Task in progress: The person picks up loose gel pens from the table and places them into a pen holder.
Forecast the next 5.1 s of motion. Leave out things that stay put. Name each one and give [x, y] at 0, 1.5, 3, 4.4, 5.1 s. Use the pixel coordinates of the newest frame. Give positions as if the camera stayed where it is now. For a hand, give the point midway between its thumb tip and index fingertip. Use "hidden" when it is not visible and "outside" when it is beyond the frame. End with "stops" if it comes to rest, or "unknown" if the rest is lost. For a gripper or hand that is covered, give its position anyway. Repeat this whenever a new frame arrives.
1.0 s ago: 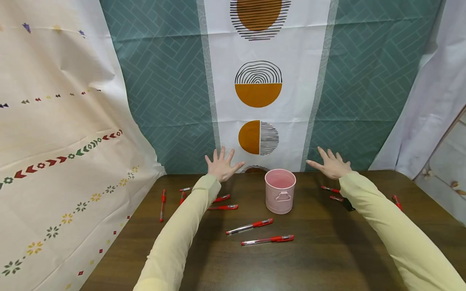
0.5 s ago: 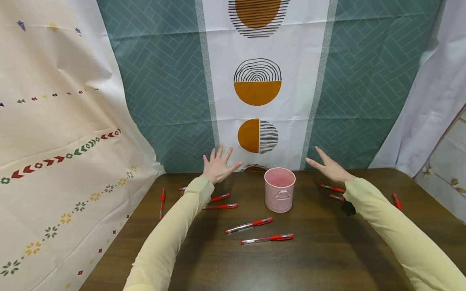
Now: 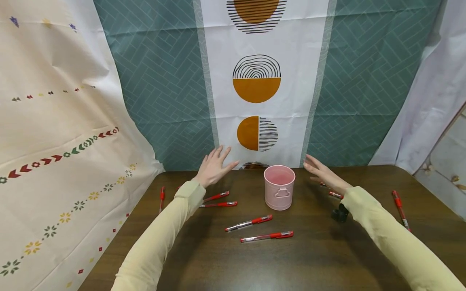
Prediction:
red gel pen: [161, 202] [161, 202] [161, 202] [167, 184] [168, 181]
left hand: [231, 155] [195, 169] [160, 188] [158, 198] [159, 189]
right hand: [305, 160] [279, 182] stops

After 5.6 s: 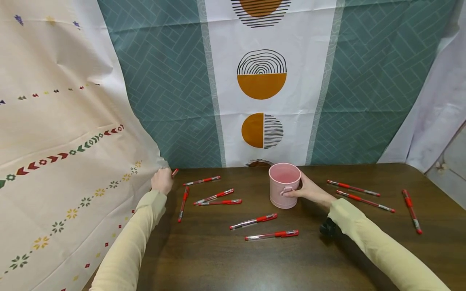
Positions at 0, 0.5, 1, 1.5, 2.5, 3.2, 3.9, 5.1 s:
red gel pen: [173, 175] [185, 164] [199, 158] [210, 157] [228, 151] [253, 146] [259, 151] [268, 156]
left hand: [168, 180] [179, 171] [196, 162] [207, 159] [228, 154] [254, 147] [261, 142] [270, 148]

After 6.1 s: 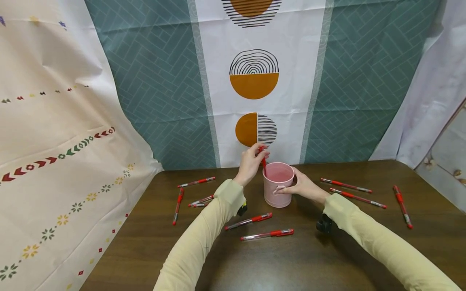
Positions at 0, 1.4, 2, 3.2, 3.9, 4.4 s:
red gel pen: [264, 163] [267, 170] [268, 171] [284, 171] stops
left hand: [265, 150] [269, 159] [268, 158] [252, 148] [230, 156] [218, 167]

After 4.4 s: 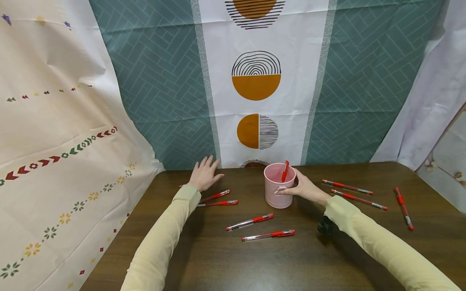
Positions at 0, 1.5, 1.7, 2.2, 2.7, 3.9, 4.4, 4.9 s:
red gel pen: [181, 186] [181, 186] [203, 178] [204, 180] [205, 179] [215, 174] [231, 159] [234, 155]
left hand: [219, 167] [212, 176] [212, 178] [212, 177] [211, 181] [211, 169] [211, 161] [212, 159]

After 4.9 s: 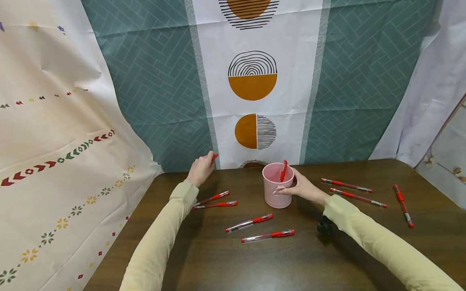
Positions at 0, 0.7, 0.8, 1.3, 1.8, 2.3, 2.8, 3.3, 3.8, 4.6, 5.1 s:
red gel pen: [213, 158] [220, 154] [220, 154] [221, 159] [232, 154] [245, 151] [253, 150] [263, 152] [268, 155] [276, 162] [277, 164]
left hand: [210, 160] [221, 153] [221, 152] [223, 146] [230, 140] [243, 135] [249, 133] [260, 137] [267, 140] [276, 150] [277, 152]

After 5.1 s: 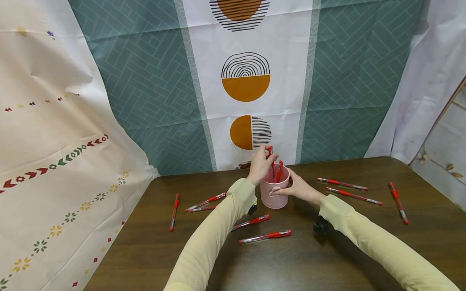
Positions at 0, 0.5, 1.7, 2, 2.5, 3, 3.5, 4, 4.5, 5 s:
left hand: [272, 152] [272, 154] [275, 158] [275, 157] [271, 153] [258, 151] [241, 156] [222, 165] [205, 173] [183, 182]

